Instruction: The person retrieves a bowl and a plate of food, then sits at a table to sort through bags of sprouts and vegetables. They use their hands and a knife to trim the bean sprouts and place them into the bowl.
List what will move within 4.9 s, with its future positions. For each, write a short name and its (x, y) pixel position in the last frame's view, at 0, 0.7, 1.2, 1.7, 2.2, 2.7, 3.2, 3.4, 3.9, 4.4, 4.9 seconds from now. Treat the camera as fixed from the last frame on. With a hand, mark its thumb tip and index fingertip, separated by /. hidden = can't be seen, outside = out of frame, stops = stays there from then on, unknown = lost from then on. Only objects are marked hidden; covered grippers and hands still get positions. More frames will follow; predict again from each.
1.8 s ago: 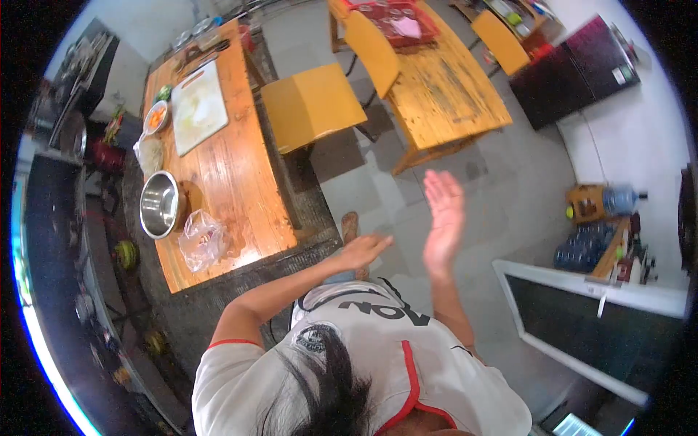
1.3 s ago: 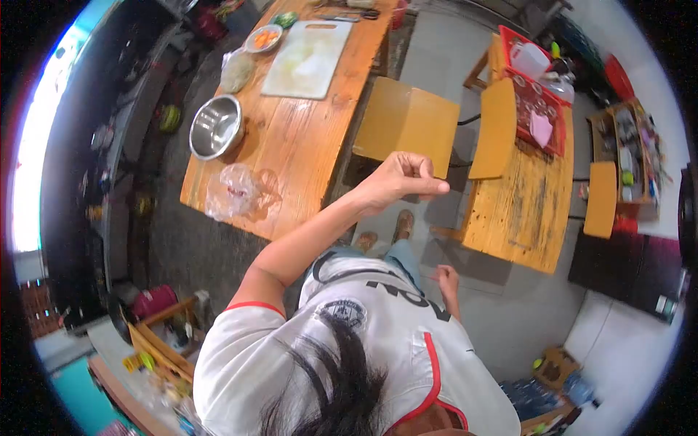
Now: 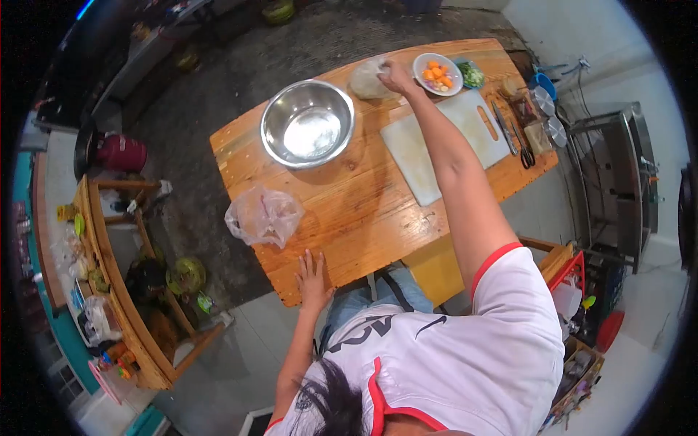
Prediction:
clear plastic bag of bean sprouts: (372, 81) (378, 226) (358, 249) (346, 254) (339, 249) stops
left hand: (333, 291)/(321, 254) (335, 245)/(331, 228) (332, 235)/(336, 224) (307, 266)/(307, 258) (284, 252)/(273, 248) (425, 407)/(426, 403) (381, 435)/(385, 433) outside/(401, 435) outside (441, 415)/(438, 413) (513, 413)/(510, 410)
right hand: (381, 69)/(384, 57) (381, 208)/(372, 194) (388, 244)/(387, 238) (389, 295)/(388, 286) (359, 384)/(353, 384) (323, 411)/(318, 408) (302, 421)/(301, 417) (328, 428)/(325, 425) outside outside outside

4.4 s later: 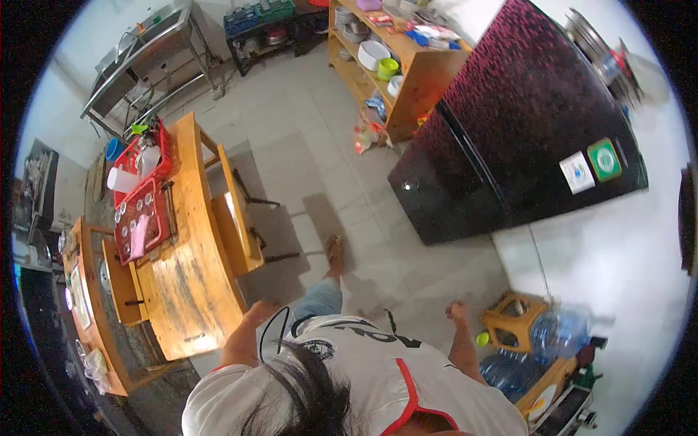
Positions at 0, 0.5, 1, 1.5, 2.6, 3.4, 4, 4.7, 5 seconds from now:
white ceramic bowl: hidden hidden hidden hidden (344, 24) (347, 24) (325, 10) (209, 44) (171, 64)
left hand: (275, 309)/(275, 311) (310, 153)/(305, 161) (282, 134)/(274, 151) (250, 80)/(247, 83) (258, 36)/(256, 39) (263, 40)/(261, 44) (255, 46)/(257, 49) (197, 83)/(197, 89) (186, 100)/(189, 104)
right hand: (452, 299)/(447, 303) (402, 215)/(404, 222) (368, 79)/(372, 83) (336, 34)/(333, 39) (352, 25)/(349, 26) (352, 24)/(354, 27) (325, 10)/(330, 12) (213, 37)/(215, 37) (174, 54)/(175, 54)

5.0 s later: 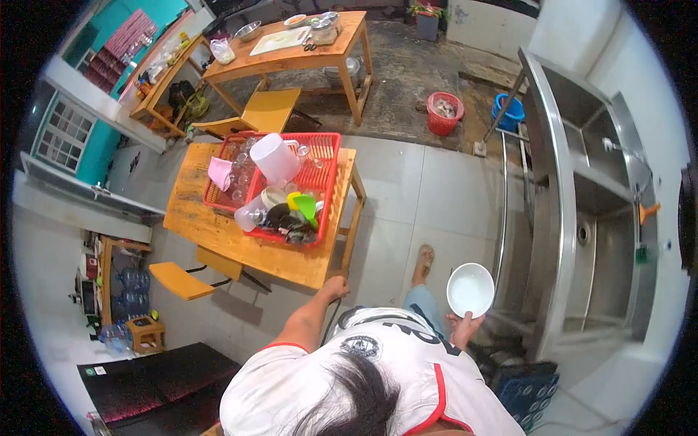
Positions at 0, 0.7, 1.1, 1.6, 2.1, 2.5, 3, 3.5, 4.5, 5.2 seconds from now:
white ceramic bowl: (470, 290) (445, 106) (376, 58) (290, 43) (247, 61) (251, 60) (257, 64) (254, 65) (256, 75) (255, 72)
white cutting board: (280, 40) (280, 40) (280, 40) (280, 40) (280, 40) (280, 40) (279, 43) (273, 38) (251, 27) (252, 30)
left hand: (351, 289)/(344, 290) (370, 146)/(368, 151) (347, 51)/(351, 62) (282, 46)/(284, 54) (239, 61)/(242, 66) (243, 60)/(246, 66) (248, 63)/(252, 69) (246, 64)/(249, 70) stops
right hand: (467, 313)/(481, 307) (452, 106)/(459, 101) (387, 50)/(387, 47) (300, 33)/(297, 33) (303, 30)/(311, 27) (302, 35)/(307, 33) (301, 40)/(308, 37) (295, 28)/(293, 34) (269, 17)/(267, 22) (267, 22)/(265, 28)

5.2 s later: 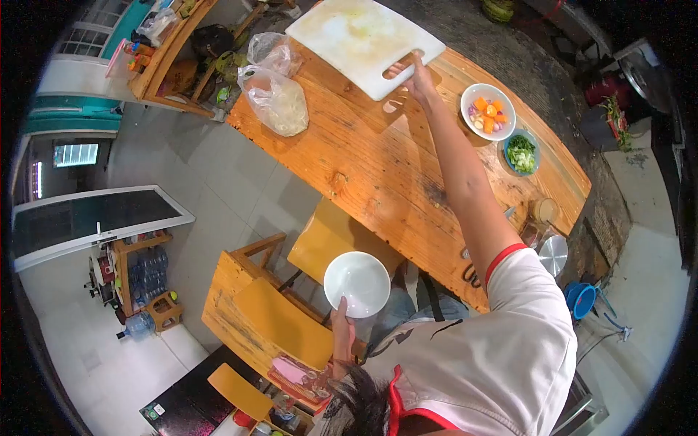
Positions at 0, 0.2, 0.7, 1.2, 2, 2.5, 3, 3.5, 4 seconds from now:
white ceramic bowl: (357, 284) (355, 281) (354, 272) (364, 184) (374, 164) (372, 161) (378, 164) stops
left hand: (343, 299)/(346, 293) (340, 295)/(343, 288) (336, 284)/(339, 277) (348, 197)/(345, 194) (342, 163)/(347, 160) (338, 162)/(336, 153) (336, 170)/(341, 155) (338, 171)/(344, 154) (338, 171)/(341, 164)
right hand: (416, 52)/(402, 58) (409, 99)/(414, 93) (397, 275)/(404, 280) (446, 276)/(449, 269) (442, 212)/(448, 212) (455, 235)/(455, 231) (461, 346)/(466, 343) (473, 389)/(478, 393) (430, 277)/(432, 274)

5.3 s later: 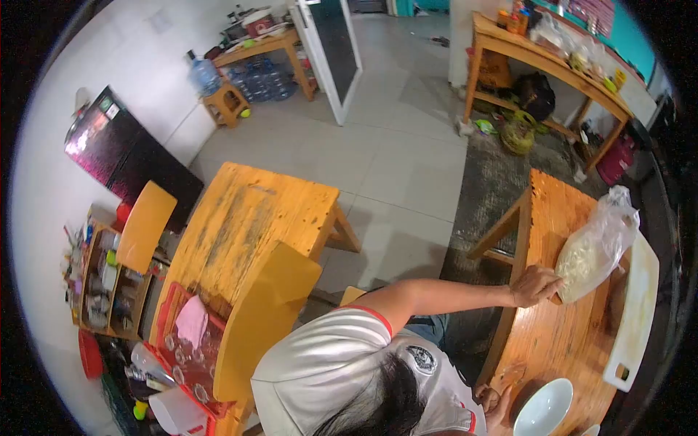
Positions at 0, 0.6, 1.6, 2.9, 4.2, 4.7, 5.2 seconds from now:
clear plastic bag of bean sprouts: (587, 257) (587, 257) (585, 263) (568, 282) outside outside hidden
left hand: (561, 284)/(549, 287) (563, 286)/(553, 280) (611, 245)/(618, 231) (594, 242)/(605, 233) (574, 292)/(599, 273) (562, 266)/(578, 251) (423, 90)/(430, 78)
right hand: (504, 391)/(491, 394) (509, 392)/(498, 388) (528, 422)/(508, 431) (584, 328)/(588, 316) (522, 404)/(515, 407) (565, 287)/(566, 287) (607, 243)/(612, 237)

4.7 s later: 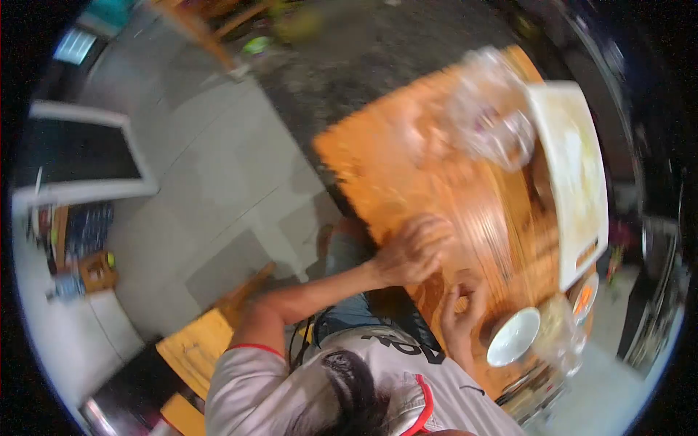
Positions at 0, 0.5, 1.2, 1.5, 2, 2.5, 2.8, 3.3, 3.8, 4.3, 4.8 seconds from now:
left hand: (440, 256)/(451, 236) (142, 249)/(129, 231) (155, 298)/(165, 302) (166, 326)/(181, 332) (103, 304)/(107, 305) (65, 268)/(68, 267) (85, 280)/(88, 279) (83, 273)/(85, 272) (85, 274)/(86, 273) (58, 238)/(61, 236) (52, 220)/(58, 218)
right hand: (456, 284)/(458, 284) (498, 180)/(501, 157) (102, 173)/(105, 168) (74, 217)/(75, 212) (60, 233)/(61, 230) (47, 208)/(46, 205) (51, 199)/(50, 196) (49, 202)/(49, 199) (51, 203)/(51, 200) (44, 201)/(44, 200) (49, 198)/(49, 197)

